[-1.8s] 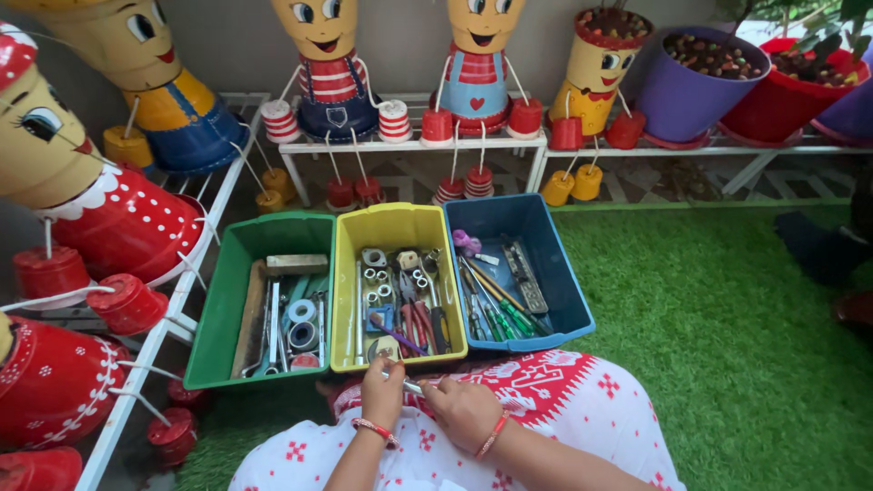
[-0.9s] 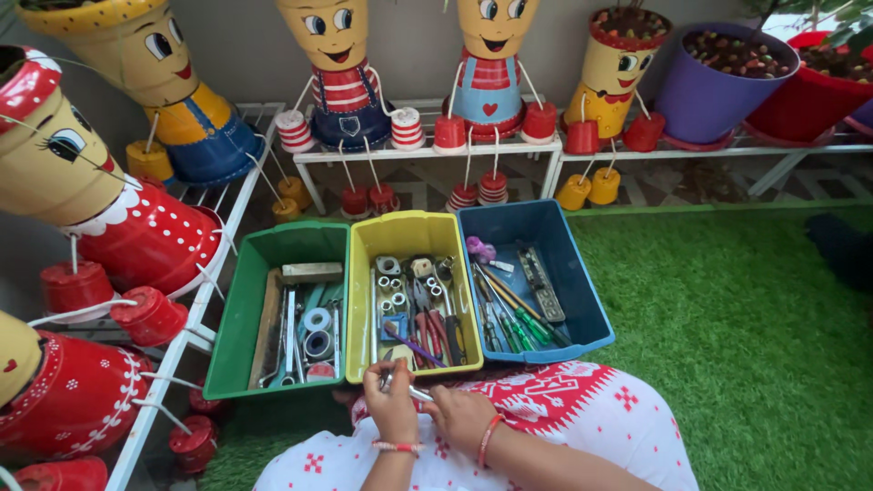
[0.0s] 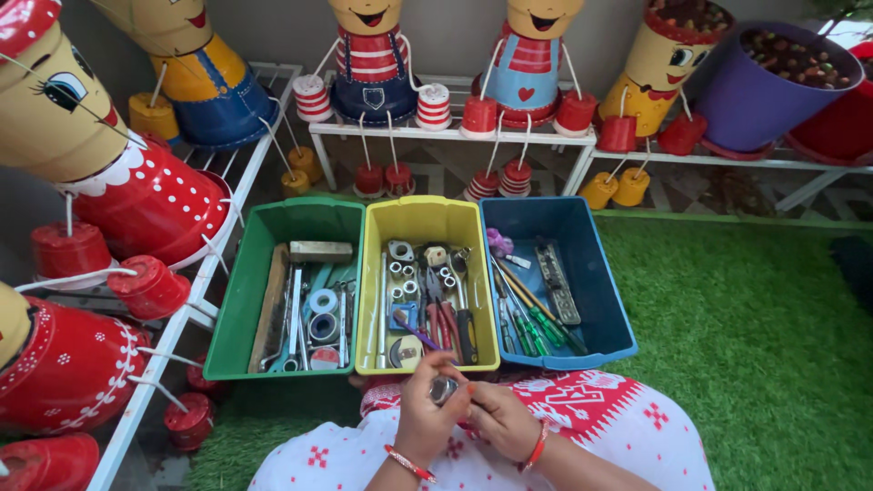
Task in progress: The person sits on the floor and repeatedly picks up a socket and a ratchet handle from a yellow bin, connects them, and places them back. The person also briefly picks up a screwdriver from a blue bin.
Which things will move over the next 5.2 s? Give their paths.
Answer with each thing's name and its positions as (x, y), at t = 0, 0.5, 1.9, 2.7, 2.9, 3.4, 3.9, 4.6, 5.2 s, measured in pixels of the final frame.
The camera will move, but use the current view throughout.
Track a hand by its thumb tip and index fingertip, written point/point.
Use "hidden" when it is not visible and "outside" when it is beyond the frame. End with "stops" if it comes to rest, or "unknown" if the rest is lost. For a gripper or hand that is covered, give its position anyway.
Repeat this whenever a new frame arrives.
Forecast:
chrome socket: (442, 389) hidden hidden (468, 365) (449, 341) (427, 286) (426, 273) (398, 276) (405, 278)
chrome ratchet extension handle: (454, 404) (452, 395) (450, 453) (449, 371) (425, 347) (410, 293) hidden hidden (440, 286)
left hand: (470, 385)/(454, 358) (445, 368)/(434, 379) (436, 416)/(427, 435) (446, 347)/(449, 348) (405, 348)/(404, 346) (358, 401)/(353, 406) (324, 392)/(325, 407) (359, 343)/(357, 341) (358, 342)/(356, 339)
right hand: (462, 407)/(455, 403) (450, 407)/(459, 406) (453, 456)/(466, 455) (449, 382)/(450, 357) (435, 354)/(434, 332) (412, 300)/(418, 283) (418, 286)/(427, 266) (404, 279)/(397, 270) (440, 304)/(447, 280)

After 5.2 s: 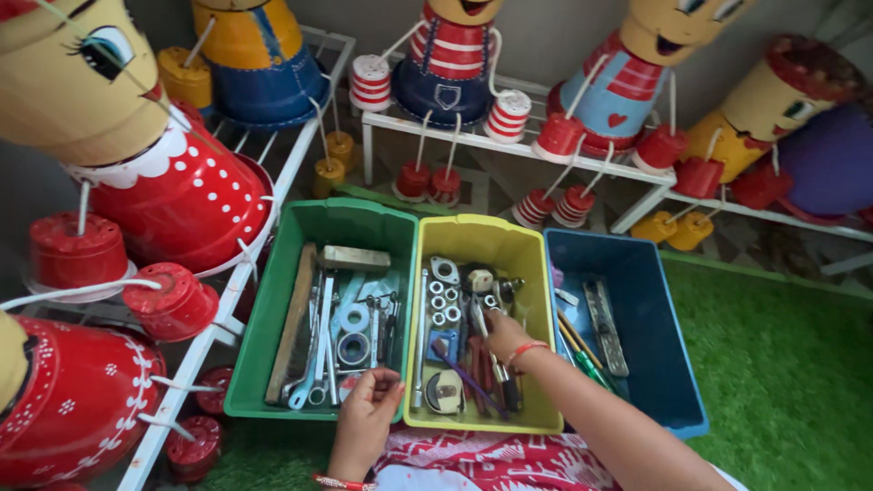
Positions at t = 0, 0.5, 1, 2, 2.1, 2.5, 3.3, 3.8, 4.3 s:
chrome ratchet extension handle: (480, 322) (468, 343) (439, 353) (428, 369) stops
thin purple tool: (467, 378) hidden hidden (489, 336) (492, 335) (489, 347) (483, 370) stops
left hand: (401, 387)/(397, 382) (434, 392)/(422, 383) (432, 388)/(422, 381) (430, 393)/(419, 383) (430, 392)/(419, 383) (431, 391)/(422, 382) (517, 399)/(510, 389) (548, 422)/(537, 404) (542, 420)/(530, 406)
right hand: (478, 341)/(486, 314) (466, 354)/(478, 325) (435, 364)/(449, 326) (482, 343)/(496, 338) (487, 340)/(499, 338) (479, 340)/(496, 343) (581, 345)/(579, 345) (581, 342)/(578, 339) (561, 350)/(560, 349)

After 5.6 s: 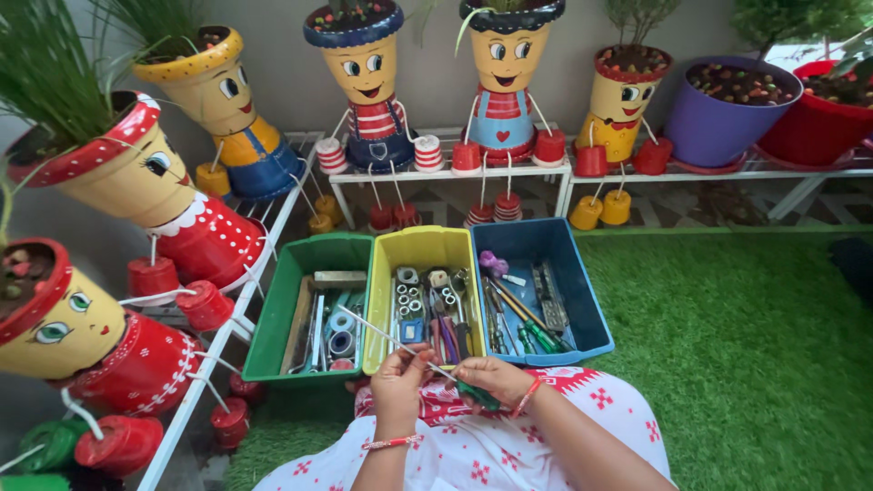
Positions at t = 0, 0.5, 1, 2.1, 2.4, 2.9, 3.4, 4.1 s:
long green-handled screwdriver: (428, 364) (432, 380) (433, 378) (427, 359) (419, 355) (487, 278) (519, 310) (512, 333)
left hand: (425, 352)/(425, 346) (358, 354)/(361, 341) (348, 357)/(351, 343) (435, 361)/(443, 357) (428, 358)/(435, 354) (450, 369)/(447, 351) (458, 381)/(454, 360) (456, 371)/(453, 359)
right hand: (460, 372)/(452, 387) (465, 387)/(455, 384) (467, 391)/(457, 375) (469, 379)/(460, 389) (462, 382)/(455, 381) (501, 316)/(498, 313) (527, 305)/(533, 310) (512, 329)/(518, 325)

